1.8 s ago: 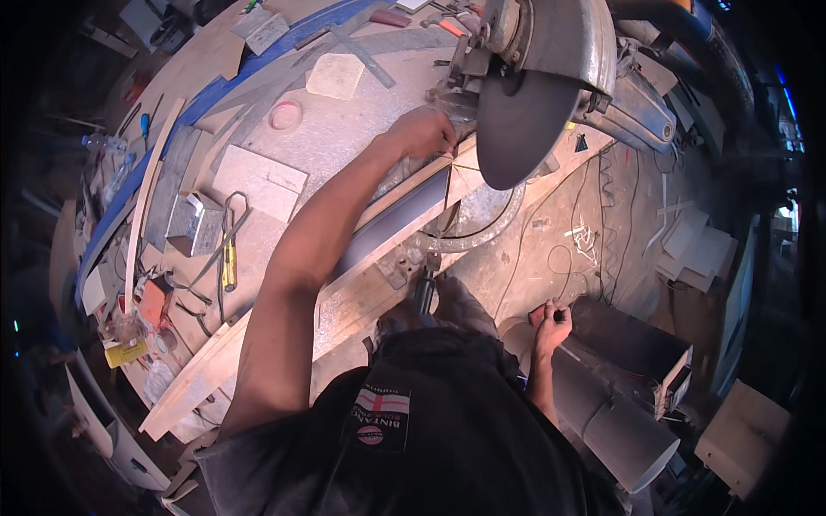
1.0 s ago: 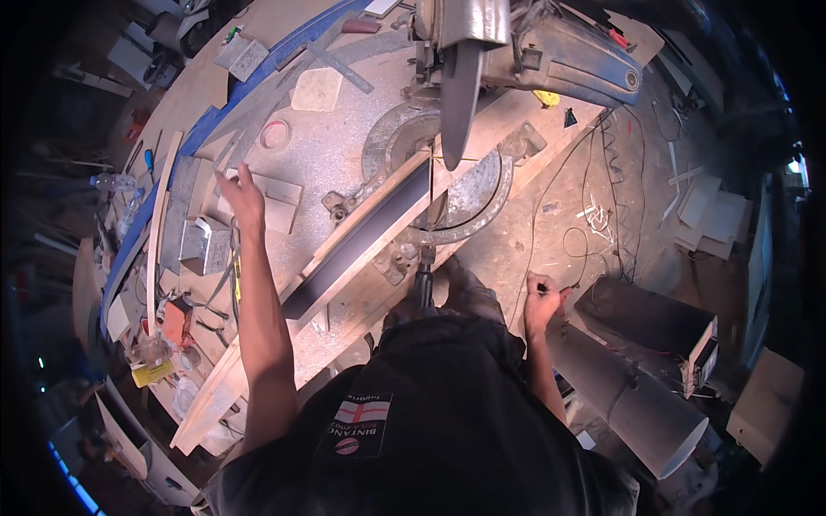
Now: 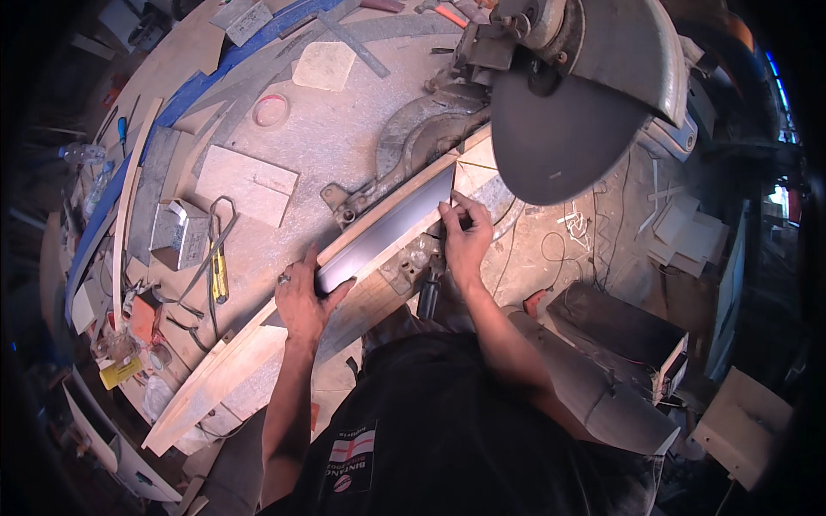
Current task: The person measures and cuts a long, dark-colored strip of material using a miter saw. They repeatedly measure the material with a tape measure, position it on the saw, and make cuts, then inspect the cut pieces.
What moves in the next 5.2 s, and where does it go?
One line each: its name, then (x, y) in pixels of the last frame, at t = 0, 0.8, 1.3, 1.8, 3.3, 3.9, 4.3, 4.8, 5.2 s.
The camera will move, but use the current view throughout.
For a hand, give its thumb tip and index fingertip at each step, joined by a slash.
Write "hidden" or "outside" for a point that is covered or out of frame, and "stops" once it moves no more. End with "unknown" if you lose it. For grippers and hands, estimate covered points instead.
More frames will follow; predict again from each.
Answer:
black mitered strip: (386, 228) (388, 219) (398, 223) (399, 226) (346, 264) (345, 279) stops
miter saw with blue handle: (581, 84) (581, 84) (581, 84) (581, 84) (581, 84) (581, 84) (581, 84) (563, 104) (558, 137)
left hand: (352, 283)/(312, 244) (353, 287)/(316, 252) (353, 281)/(318, 247) (348, 279)/(316, 246) (435, 212)/(399, 177) (425, 210)/(390, 175) stops
right hand: (441, 209)/(450, 196) (444, 211)/(451, 198) (443, 206)/(450, 194) (442, 205)/(450, 194) (457, 184)/(462, 175) (494, 195)/(504, 183) unknown

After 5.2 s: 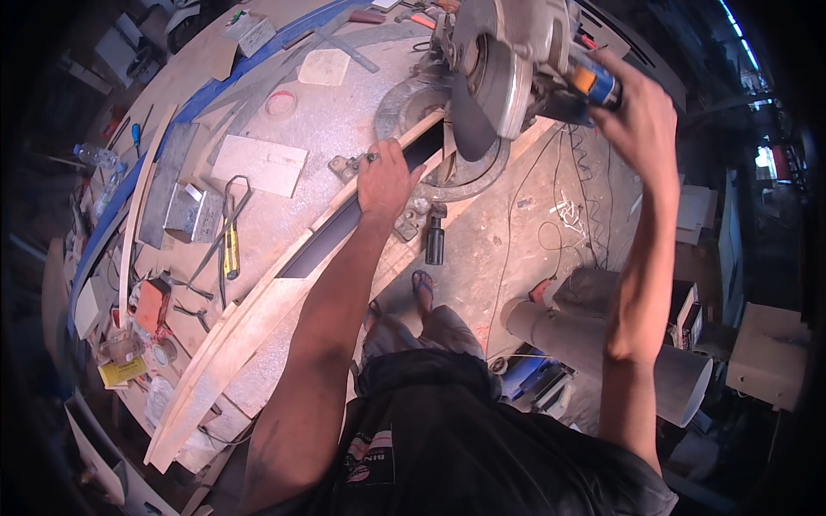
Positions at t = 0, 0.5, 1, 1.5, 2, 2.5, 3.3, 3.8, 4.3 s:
miter saw with blue handle: (510, 62) (499, 81) (499, 78) (501, 78) (499, 81) (501, 80) (500, 81) (500, 67) (502, 63)
right hand: (601, 103)/(594, 52) (570, 164)/(563, 119) (572, 158)/(563, 117) (573, 154)/(564, 111) (571, 162)/(561, 118) (572, 159)/(565, 114) (569, 164)/(562, 119) (573, 156)/(571, 107) (578, 132)/(576, 95)

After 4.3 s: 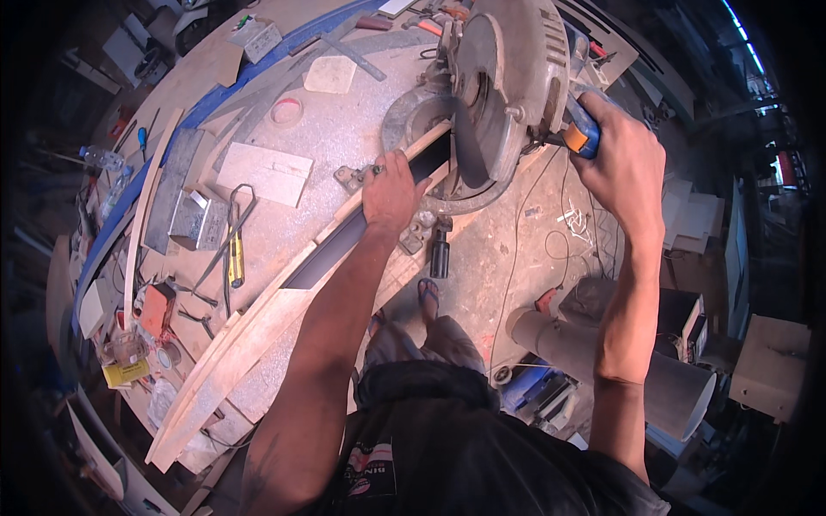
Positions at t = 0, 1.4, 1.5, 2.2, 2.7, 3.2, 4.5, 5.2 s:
miter saw with blue handle: (510, 75) (505, 87) (505, 87) (504, 89) (504, 92) (503, 93) (499, 112) (496, 108)
right hand: (587, 148)/(585, 110) (572, 178)/(576, 151) (571, 178)/(576, 151) (568, 178)/(573, 153) (566, 177)/(569, 155) (564, 182)/(568, 159) (541, 202)/(547, 184) (542, 200)/(544, 167)

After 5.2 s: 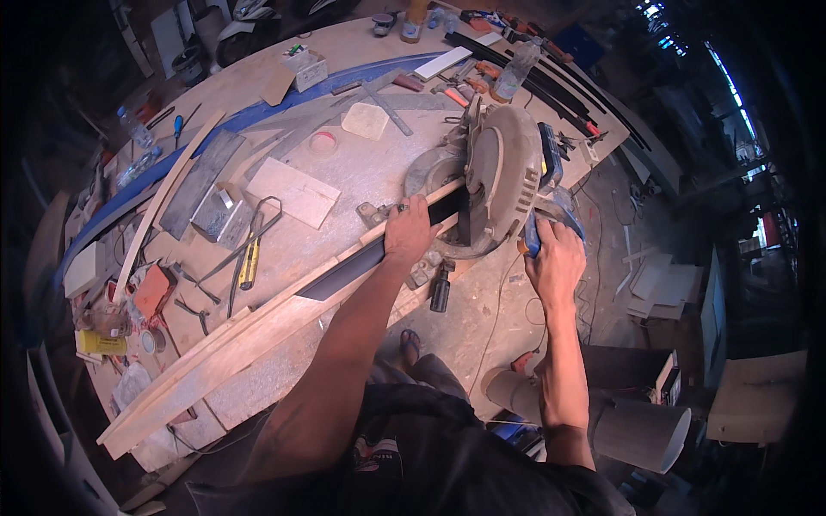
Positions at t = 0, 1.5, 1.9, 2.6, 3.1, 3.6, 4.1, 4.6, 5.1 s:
black mitered strip: (377, 250) (387, 236) (385, 235) (377, 257) (399, 320) (524, 396) (562, 403) (471, 402) (463, 409)
miter saw with blue handle: (506, 170) (544, 95) (540, 86) (536, 77) (526, 108) stops
left hand: (440, 227)/(419, 199) (358, 280)/(335, 252) (358, 276)/(335, 254) (350, 288)/(330, 268) (356, 369)/(336, 348) (457, 419)/(453, 398) (506, 437)/(499, 401) (463, 407)/(464, 397) (454, 404)/(456, 396)
right hand: (535, 247)/(538, 219) (587, 89)/(595, 70) (600, 83)/(607, 53) (606, 85)/(606, 44) (669, 215)/(697, 217) (487, 411)/(492, 386) (530, 417)/(540, 405) (485, 426)/(482, 425) (480, 425)/(476, 427)

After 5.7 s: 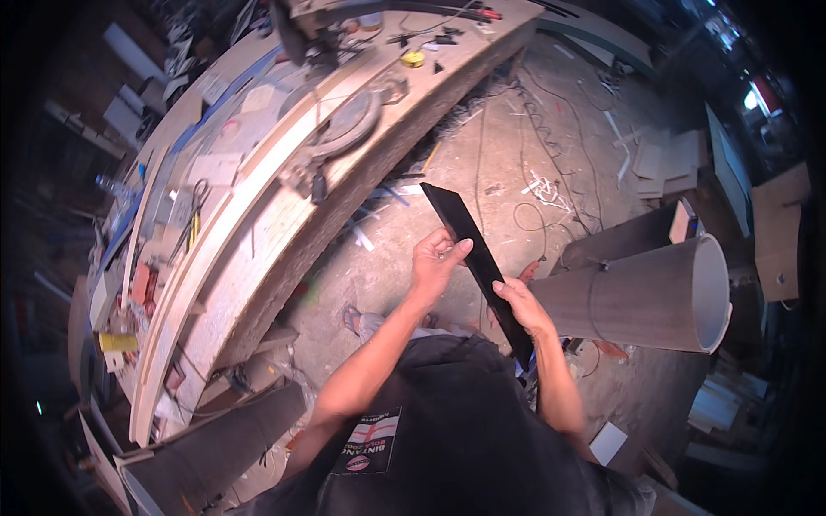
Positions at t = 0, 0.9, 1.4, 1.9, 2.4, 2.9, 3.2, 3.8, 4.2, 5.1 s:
black mitered strip: (480, 262) (527, 131) (507, 79) (500, 60) (476, 95) (483, 120) (496, 104) (494, 73) (481, 81) (461, 83)
yellow tape measure: (413, 58) (413, 58) (413, 58) (413, 58) (413, 58) (407, 67) (407, 65) (487, 42) (475, 50) (497, 60)
left hand: (468, 242)/(470, 237) (540, 111)/(530, 103) (517, 63)/(506, 53) (511, 87)/(513, 98) (461, 113)/(458, 111) (491, 131)/(463, 133) (490, 108)/(479, 113) (475, 61)/(487, 73) (464, 67)/(471, 79) (452, 72)/(435, 90)
right hand: (495, 282)/(485, 291) (521, 148)/(513, 146) (502, 97)/(495, 94) (495, 73)/(488, 70) (481, 96)/(477, 107) (417, 73)/(394, 65) (412, 68)/(392, 64) (494, 49)/(467, 48) (482, 61)/(454, 50) (500, 67)/(486, 73)

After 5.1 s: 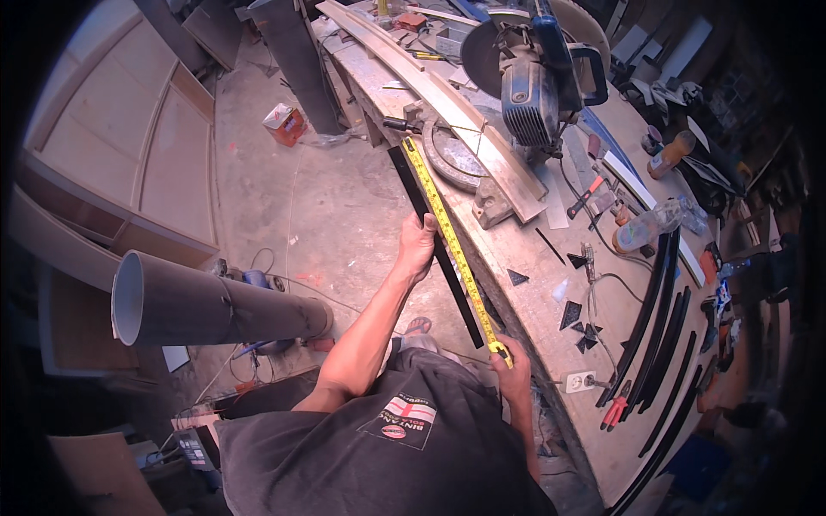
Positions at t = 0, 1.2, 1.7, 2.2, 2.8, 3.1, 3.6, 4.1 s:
black mitered strip: (435, 245) (449, 247) (447, 250) (410, 231) stops
yellow tape measure: (502, 353) (499, 348) (495, 349) (544, 352) (545, 345) stops
left hand: (428, 216)/(441, 221) (442, 210)/(448, 219) (440, 207)/(447, 221) (356, 157)/(381, 179) (352, 157)/(374, 183) stops
right hand: (492, 355)/(496, 339) (489, 349)/(494, 335) (485, 351)/(491, 336) (530, 355)/(535, 337) stops

